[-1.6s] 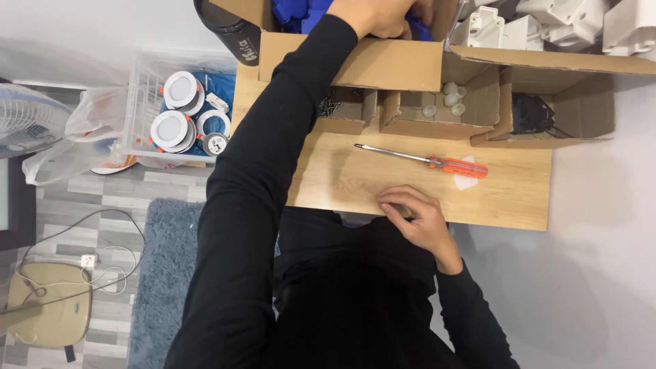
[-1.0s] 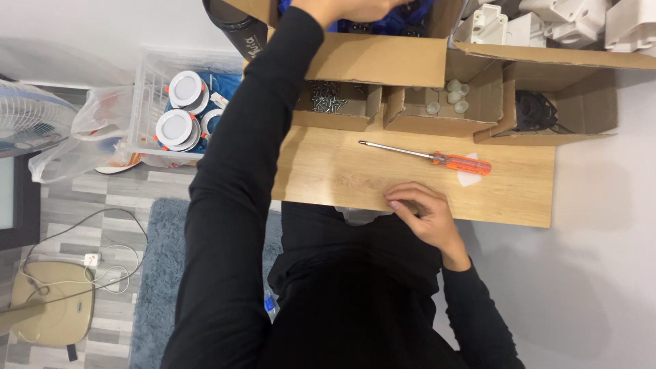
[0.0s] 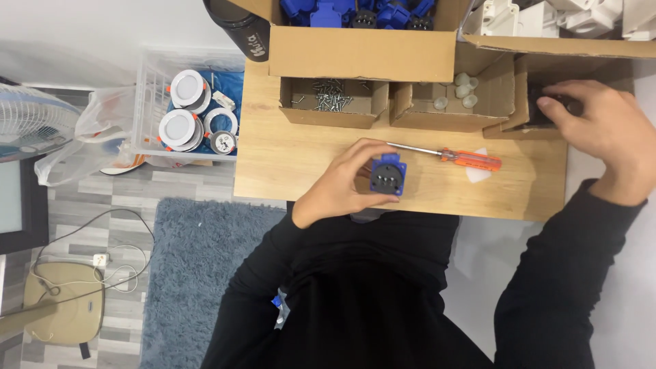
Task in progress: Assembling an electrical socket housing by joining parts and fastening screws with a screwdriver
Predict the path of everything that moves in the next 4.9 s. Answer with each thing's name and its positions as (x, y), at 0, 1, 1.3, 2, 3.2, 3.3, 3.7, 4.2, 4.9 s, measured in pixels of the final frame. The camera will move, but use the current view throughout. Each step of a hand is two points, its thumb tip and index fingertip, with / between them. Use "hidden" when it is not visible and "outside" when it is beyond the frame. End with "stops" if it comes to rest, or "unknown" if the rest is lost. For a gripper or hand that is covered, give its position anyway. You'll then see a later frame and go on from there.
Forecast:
blue socket with black terminal core: (387, 175) (396, 187) (395, 188) (395, 190) (403, 180) (403, 180) (402, 182) stops
black rubber gasket: hidden (544, 106) (544, 110) (575, 120) (410, 183) (408, 180) (403, 179) stops
left hand: (395, 204)/(396, 150) (403, 212)/(402, 164) (402, 212)/(401, 165) (404, 211)/(400, 167) (396, 191)/(401, 193) (395, 191)/(400, 193) (394, 189)/(398, 191) (392, 190)/(398, 194) (391, 191)/(393, 194)
right hand: (550, 105)/(555, 93) (539, 137)/(565, 112) (561, 129)/(563, 115) (592, 119)/(595, 111) (421, 176)/(427, 170) (422, 178)/(427, 171) (416, 196)/(415, 189) (413, 193)/(415, 194) (412, 191)/(413, 194)

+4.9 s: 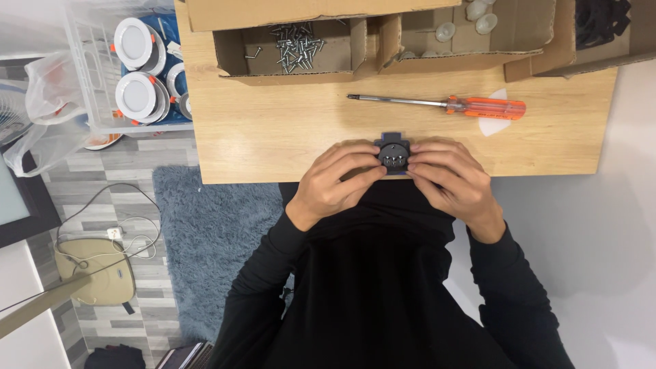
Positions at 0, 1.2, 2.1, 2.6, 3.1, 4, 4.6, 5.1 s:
blue socket with black terminal core: (393, 156) (391, 160) (369, 164) (363, 166) (363, 166) (369, 157) (407, 169) (416, 165)
black rubber gasket: (393, 154) (391, 158) (371, 163) (364, 164) (364, 164) (371, 156) hidden hidden
white plastic socket housing: hidden hidden hidden hidden hidden (455, 158) (425, 153) (419, 144)
left hand: (382, 167)/(385, 170) (378, 177)/(377, 176) (379, 177)/(373, 137) (374, 175)/(369, 136) (375, 175)/(366, 134) (381, 176)/(361, 124) (403, 180)/(404, 147) (411, 176)/(428, 156)
right hand: (409, 161)/(410, 166) (409, 169)/(405, 174) (540, 82)/(556, 64) unknown

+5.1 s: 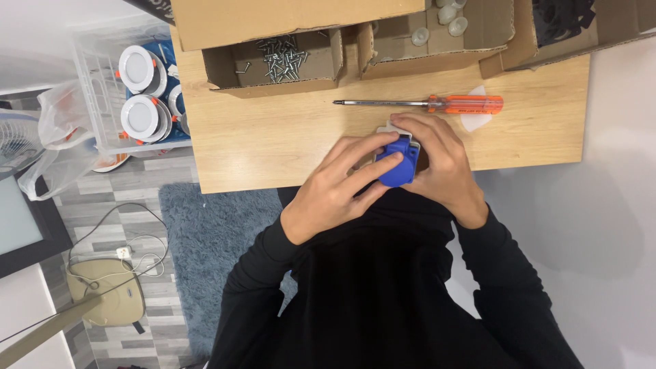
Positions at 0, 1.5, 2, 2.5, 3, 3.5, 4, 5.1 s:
blue socket with black terminal core: (397, 164) (389, 170) (362, 164) (344, 157) (353, 160) (355, 162) (359, 168) (375, 180)
white plastic socket housing: (398, 144) (386, 143) (370, 138) (358, 137) (356, 136) (358, 137) (359, 143) (371, 156)
small translucent plastic plug: hidden hidden hidden hidden (462, 5) (421, 128) (396, 141) hidden
left hand: (392, 174)/(403, 153) (398, 184)/(383, 118) (365, 166)/(356, 112) (341, 151)/(349, 114) (367, 171)/(353, 114) (373, 179)/(358, 115) (382, 187)/(366, 119) (396, 187)/(376, 129)
right hand: (381, 150)/(394, 119) (402, 179)/(393, 131) (455, 34)/(445, 13) (423, 26)/(443, 48) (455, 49)/outside (412, 137)/(419, 121) (400, 146)/(400, 136) (397, 138)/(395, 138)

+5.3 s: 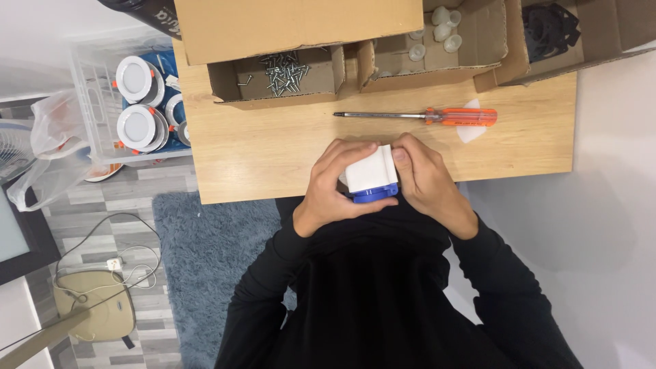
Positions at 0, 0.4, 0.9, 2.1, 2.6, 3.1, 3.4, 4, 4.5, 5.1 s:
blue socket with black terminal core: (375, 192) (355, 172) (382, 173) (393, 167) (403, 165) (402, 164) (401, 163) (395, 167) (391, 171) (391, 171)
white plastic socket housing: (370, 169) (359, 148) (370, 168) (380, 169) (389, 167) (388, 167) (387, 166) (380, 166) stops
orange-handled screwdriver: (424, 116) (424, 116) (425, 120) (435, 137) (380, 90) (327, 74) (327, 75) (312, 87) (383, 114) (471, 134)
small metal screw: hidden hidden hidden hidden hidden hidden hidden hidden (264, 85) (324, 123)
left hand: (395, 200)/(376, 143) (385, 195)/(363, 128) (390, 186)/(382, 144) (395, 192)/(380, 139) (397, 193)/(380, 139) (395, 194)/(379, 139) (396, 193)/(380, 139) (390, 202)/(368, 141) (285, 163)/(322, 123) (313, 164)/(314, 128)
right hand: (398, 149)/(390, 157) (432, 137)/(447, 120) (442, 129)/(457, 108) (471, 153)/(500, 136) (443, 111)/(473, 97) (359, 86)/(373, 70) (358, 87)/(374, 74) (335, 101)/(348, 83) (460, 114)/(498, 110) (579, 127)/(620, 114)

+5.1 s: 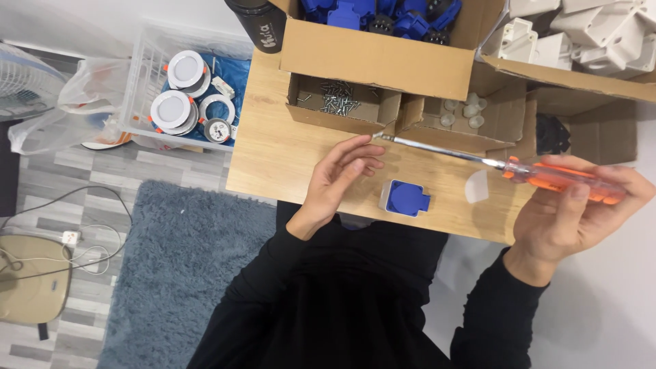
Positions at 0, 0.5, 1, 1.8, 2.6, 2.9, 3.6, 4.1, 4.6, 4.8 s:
orange-handled screwdriver: (504, 166) (492, 177) (497, 180) (485, 183) (487, 182) (488, 182) (482, 182) (526, 224) (501, 216) (498, 218)
small metal screw: (380, 135) (373, 161) (361, 153) (368, 165) (371, 168) (372, 169) (372, 176) (410, 210) (428, 204) (430, 205)
left hand: (361, 164)/(370, 137) (372, 171)/(376, 153) (359, 159)/(368, 153) (366, 169)/(368, 157) (366, 172)/(371, 162) (367, 173)/(372, 165) (369, 182)/(368, 174) (402, 220)/(416, 182) (395, 215)/(423, 187) (394, 219)/(420, 189)
right hand: (580, 179)/(608, 175) (568, 184)/(592, 175) (572, 187)/(590, 173) (557, 190)/(574, 178) (557, 188)/(573, 176) (559, 186)/(573, 173) (531, 183)/(562, 175) (602, 239)/(579, 208) (560, 244)/(538, 196) (540, 237)/(531, 196)

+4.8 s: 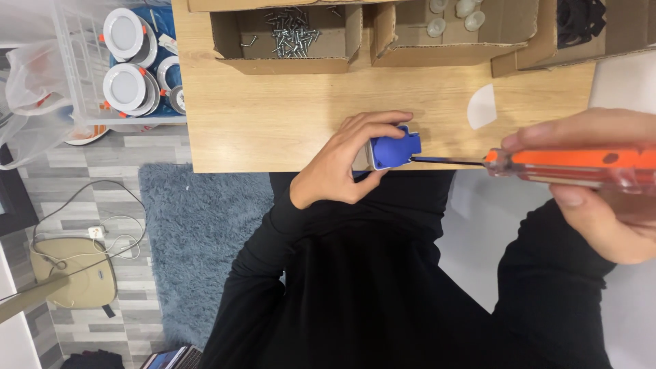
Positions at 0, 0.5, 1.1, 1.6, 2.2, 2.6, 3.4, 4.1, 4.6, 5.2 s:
orange-handled screwdriver: (499, 162) (501, 152) (493, 155) (496, 146) (490, 150) (490, 147) (490, 142) (487, 151) (494, 145) (474, 169)
small metal screw: (411, 159) (413, 157) (417, 147) (418, 147) (418, 146) (420, 147) hidden hidden hidden hidden
left hand: (380, 175)/(402, 136) (384, 176)/(400, 140) (398, 178)/(397, 133) (398, 178)/(398, 135) (399, 178)/(397, 134) (398, 179)/(397, 135) (397, 179)/(408, 142) (399, 174)/(409, 141) stops
right hand: (558, 178)/(543, 125) (482, 148)/(621, 74) (520, 187)/(519, 137) (458, 157)/(572, 96) (507, 179)/(532, 113) (458, 183)/(580, 97) (464, 169)/(566, 76) (530, 164)/(516, 130) (464, 141)/(553, 114) (515, 183)/(491, 169)

